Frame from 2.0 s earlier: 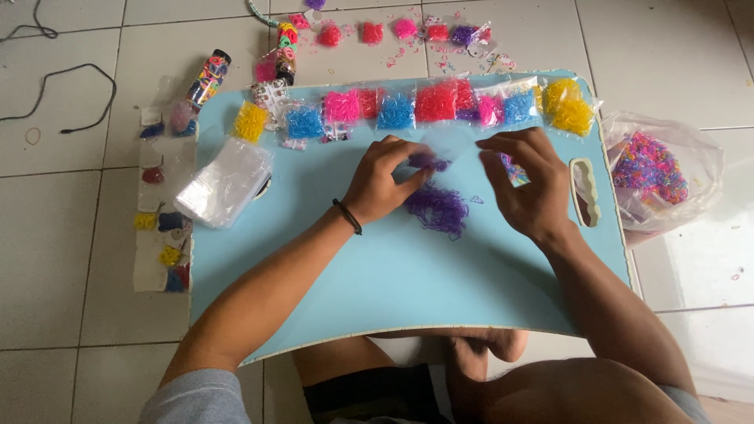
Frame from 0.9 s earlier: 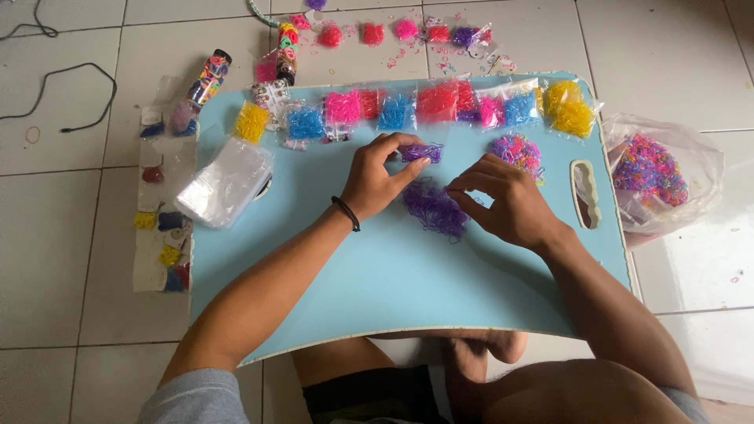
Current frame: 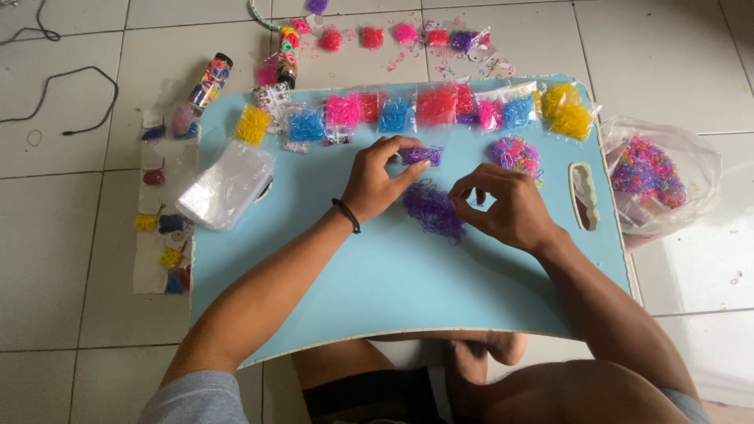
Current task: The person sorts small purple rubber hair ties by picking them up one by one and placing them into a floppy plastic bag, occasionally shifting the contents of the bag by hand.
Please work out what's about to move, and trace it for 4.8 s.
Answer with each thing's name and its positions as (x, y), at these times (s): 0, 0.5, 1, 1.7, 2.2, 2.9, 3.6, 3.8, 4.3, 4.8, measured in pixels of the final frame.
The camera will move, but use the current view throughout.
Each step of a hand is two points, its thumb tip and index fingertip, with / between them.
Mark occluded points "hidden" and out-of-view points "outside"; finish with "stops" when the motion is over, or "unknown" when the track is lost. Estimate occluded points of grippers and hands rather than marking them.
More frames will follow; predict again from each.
small clear plastic bag of purple hair ties: (422, 150) (421, 150) (421, 150) (422, 150) (422, 152) (422, 151) (423, 152) (423, 152) (437, 177) (437, 178)
left hand: (425, 163)/(423, 148) (423, 163)/(423, 148) (424, 163)/(423, 149) (424, 164)/(423, 149) (424, 163)/(422, 148) (425, 164)/(423, 148) (425, 166)/(424, 150) (426, 167)/(425, 150) (437, 184)/(439, 172) (438, 185)/(439, 174)
right hand: (452, 202)/(454, 195) (463, 198)/(450, 194) (462, 198)/(448, 194) (458, 194)/(450, 189) (452, 187)/(446, 183) (451, 193)/(446, 186) (452, 189)/(445, 174) (459, 179)/(453, 173) (490, 160)/(487, 159) (480, 165)/(472, 158)

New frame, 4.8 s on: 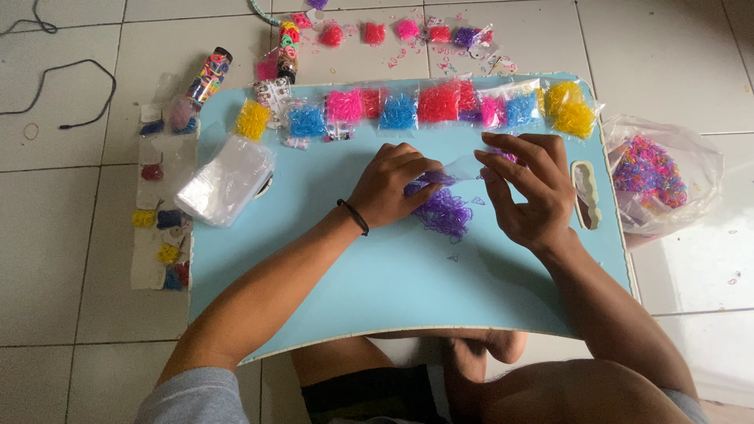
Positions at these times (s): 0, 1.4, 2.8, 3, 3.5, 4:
small clear plastic bag of purple hair ties: (439, 175) (444, 187) (416, 136) (412, 131) (411, 133) (415, 139)
left hand: (439, 183)/(441, 171) (439, 189)/(443, 179) (422, 152)/(417, 138) (419, 148)/(413, 133) (418, 151)/(411, 135) (422, 155)/(414, 142)
right hand: (483, 163)/(476, 155) (454, 204)/(472, 189) (424, 254)/(409, 185) (417, 283)/(390, 211) (425, 284)/(409, 217) (415, 244)/(411, 232)

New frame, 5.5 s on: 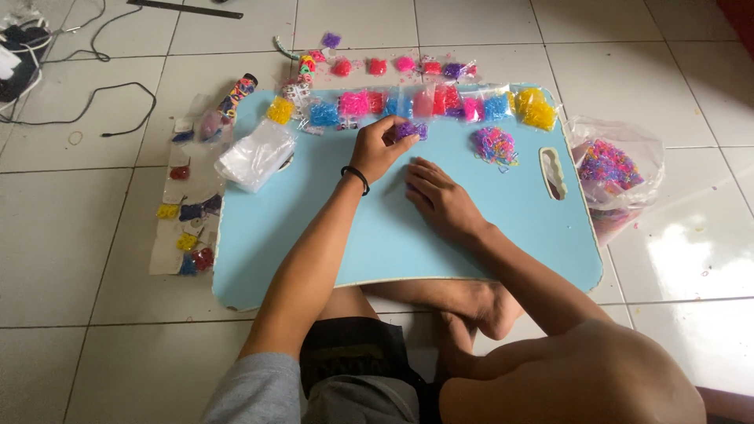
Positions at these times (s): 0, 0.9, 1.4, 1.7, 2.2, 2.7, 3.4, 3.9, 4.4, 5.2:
right hand: (404, 193)/(403, 177) (431, 190)/(433, 183) (438, 181)/(436, 177) (440, 186)/(440, 182) (435, 190)/(440, 185) (439, 182)/(438, 178) (437, 183)/(439, 179) (444, 178)/(439, 172) (440, 181)/(436, 177) (463, 109)/(464, 105)

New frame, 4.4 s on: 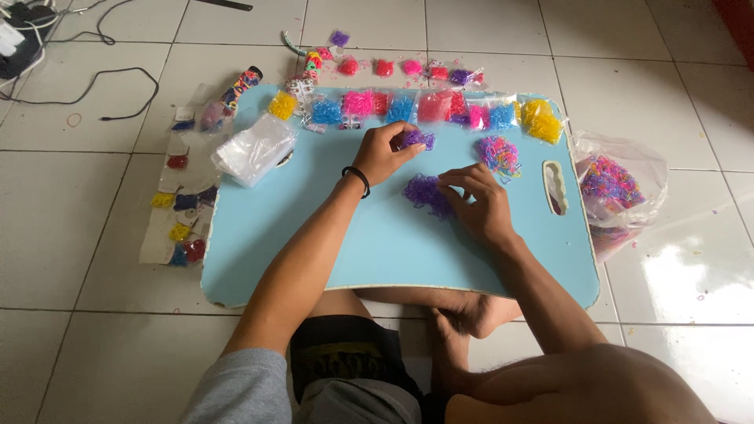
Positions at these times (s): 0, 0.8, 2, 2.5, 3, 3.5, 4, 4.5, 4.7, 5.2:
right hand: (441, 187)/(438, 183) (469, 116)/(471, 111) (439, 178)/(438, 173) (440, 177)/(439, 172) (439, 184)/(442, 179) (439, 181)/(441, 176) stops

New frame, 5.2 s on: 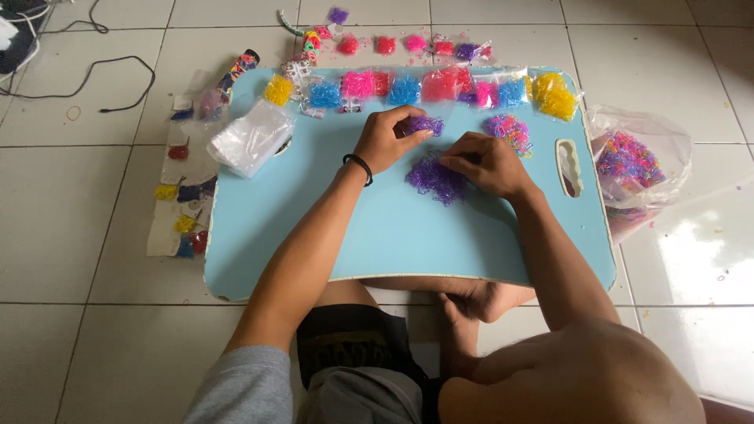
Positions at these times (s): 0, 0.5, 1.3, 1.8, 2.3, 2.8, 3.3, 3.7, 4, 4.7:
left hand: (426, 132)/(427, 117) (425, 132)/(425, 117) (427, 133)/(427, 116) (426, 132)/(426, 117) (434, 139)/(436, 130) (434, 137)/(438, 129) (424, 131)/(425, 115) stops
right hand: (444, 163)/(442, 162) (448, 152)/(445, 151) (452, 146)/(448, 138) (448, 147)/(444, 140) (474, 117)/(480, 115) (499, 107)/(494, 94) (434, 167)/(438, 150) (438, 164)/(439, 159) (446, 161)/(440, 155) (438, 163)/(444, 158)

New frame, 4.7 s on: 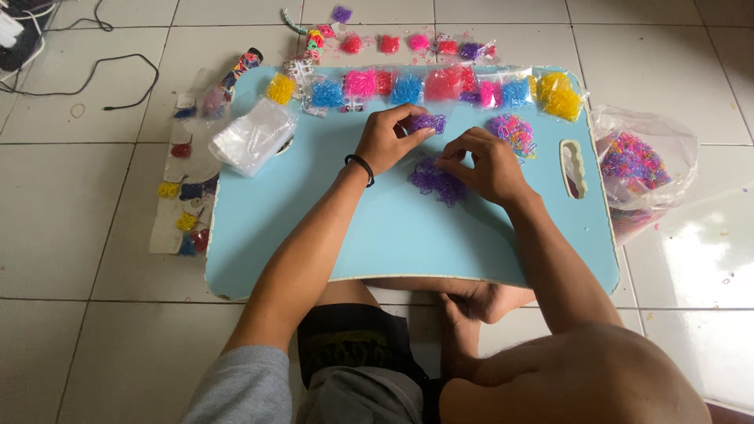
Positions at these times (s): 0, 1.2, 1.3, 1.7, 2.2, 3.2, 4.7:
small clear plastic bag of purple hair ties: (428, 118) (428, 118) (428, 118) (428, 119) (428, 119) (428, 119) (438, 132)
left hand: (428, 130)/(428, 115) (428, 129)/(428, 116) (429, 130)/(428, 116) (428, 129)/(429, 116) (428, 129)/(428, 116) (428, 129)/(428, 117) (434, 138)/(438, 127)
right hand: (441, 162)/(447, 157) (444, 157)/(446, 156) (444, 158)/(446, 156) (447, 155)/(447, 153) (448, 157)/(448, 154) (444, 158)/(444, 154) (492, 107)/(497, 105)

